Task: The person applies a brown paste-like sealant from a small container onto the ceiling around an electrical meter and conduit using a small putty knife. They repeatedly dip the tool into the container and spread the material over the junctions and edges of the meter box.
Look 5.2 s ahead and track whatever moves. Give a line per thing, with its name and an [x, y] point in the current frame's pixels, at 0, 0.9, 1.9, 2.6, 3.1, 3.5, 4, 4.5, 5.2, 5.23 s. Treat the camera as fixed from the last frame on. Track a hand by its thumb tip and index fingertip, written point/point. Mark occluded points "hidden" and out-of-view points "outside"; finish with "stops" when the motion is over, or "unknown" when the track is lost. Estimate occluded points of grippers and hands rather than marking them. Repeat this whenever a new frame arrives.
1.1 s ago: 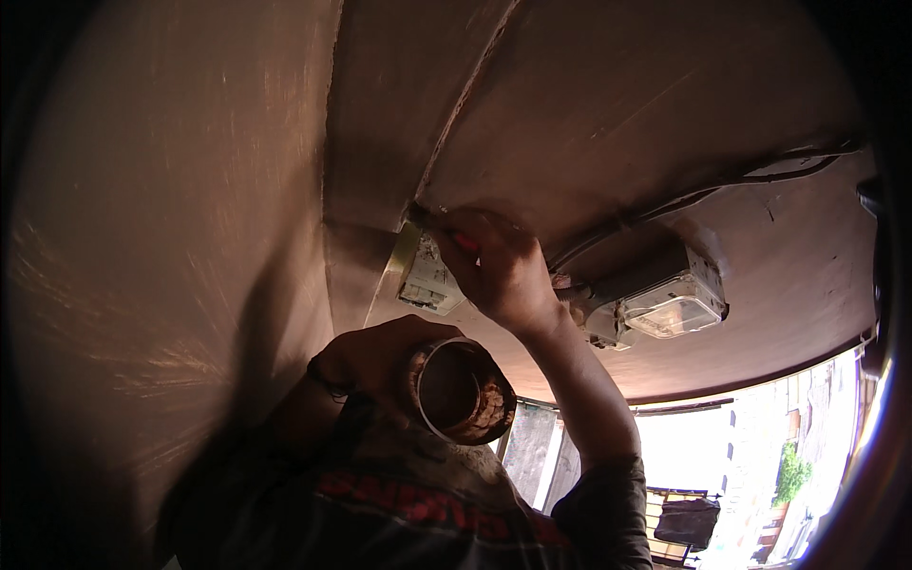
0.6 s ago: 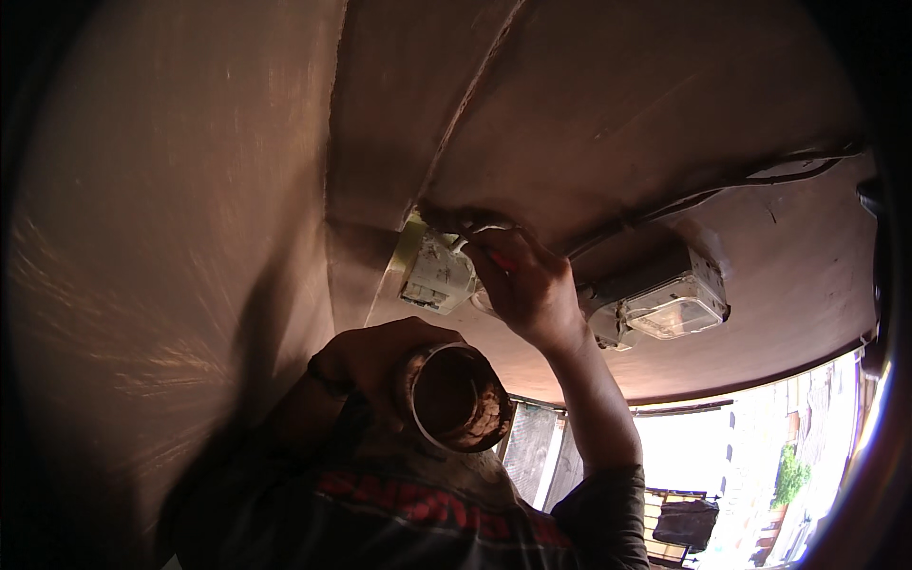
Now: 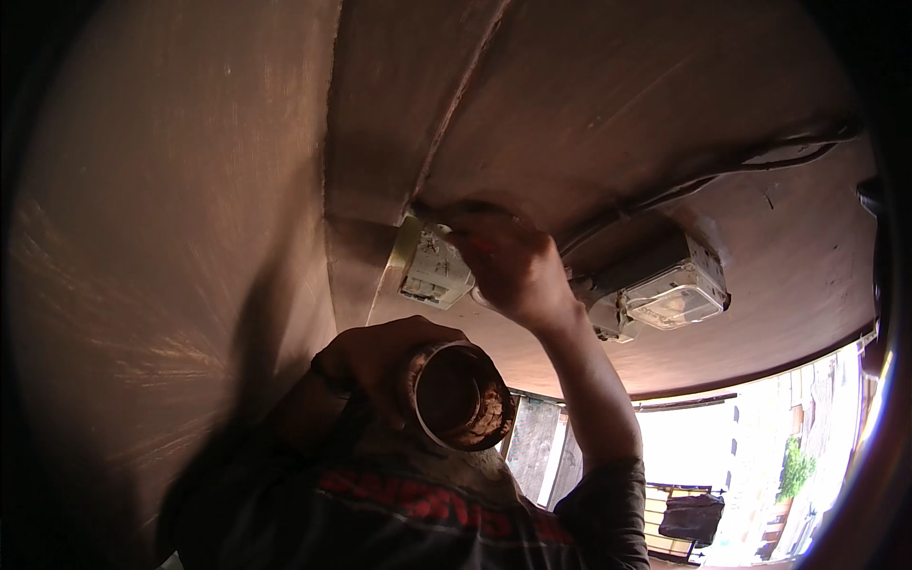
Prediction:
small round container of brown paste: [460, 395] [461, 397] [440, 398] [439, 409] [435, 411] [434, 414] [434, 414] [386, 408] stops
small brush with red handle: [453, 229] [539, 226] [509, 268] [491, 263] [490, 267] [496, 272] [481, 271] stops
left hand: [397, 432]/[479, 366] [399, 432]/[478, 363] [397, 430]/[466, 371] [423, 402]/[463, 387] [403, 432]/[466, 389] [420, 424]/[465, 389] [430, 416]/[457, 390] [425, 384]/[440, 375] [414, 384]/[434, 373] [415, 385]/[434, 373]
right hand: [458, 243]/[460, 226] [561, 246]/[570, 229] [518, 288]/[524, 277] [500, 284]/[506, 283] [483, 292]/[493, 291] [493, 294]/[496, 297] [480, 295]/[457, 311] [475, 294]/[452, 316] [483, 293]/[461, 294] [483, 292]/[462, 293]

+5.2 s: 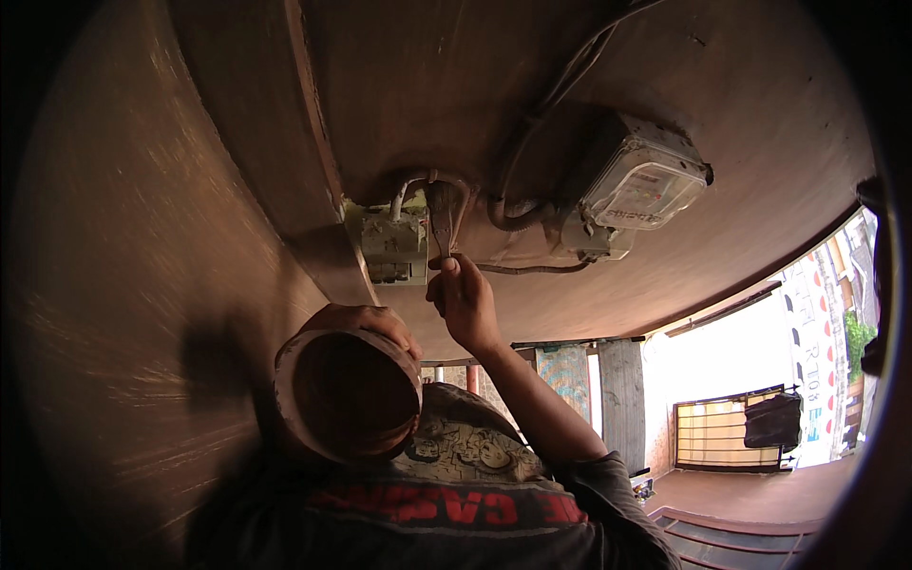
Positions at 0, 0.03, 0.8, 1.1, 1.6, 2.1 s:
small brush with red handle: [443, 237] [443, 237] [450, 239] [452, 245] [446, 250] [460, 246]
left hand: [366, 364]/[398, 349] [368, 364]/[399, 349] [366, 370]/[408, 358] [367, 372]/[403, 360] [373, 380]/[402, 360] [367, 388]/[401, 362]
right hand: [447, 256]/[432, 265] [447, 255]/[433, 264] [454, 252]/[434, 270] [455, 259]/[439, 286] [444, 267]/[435, 295] [459, 277]/[447, 278]

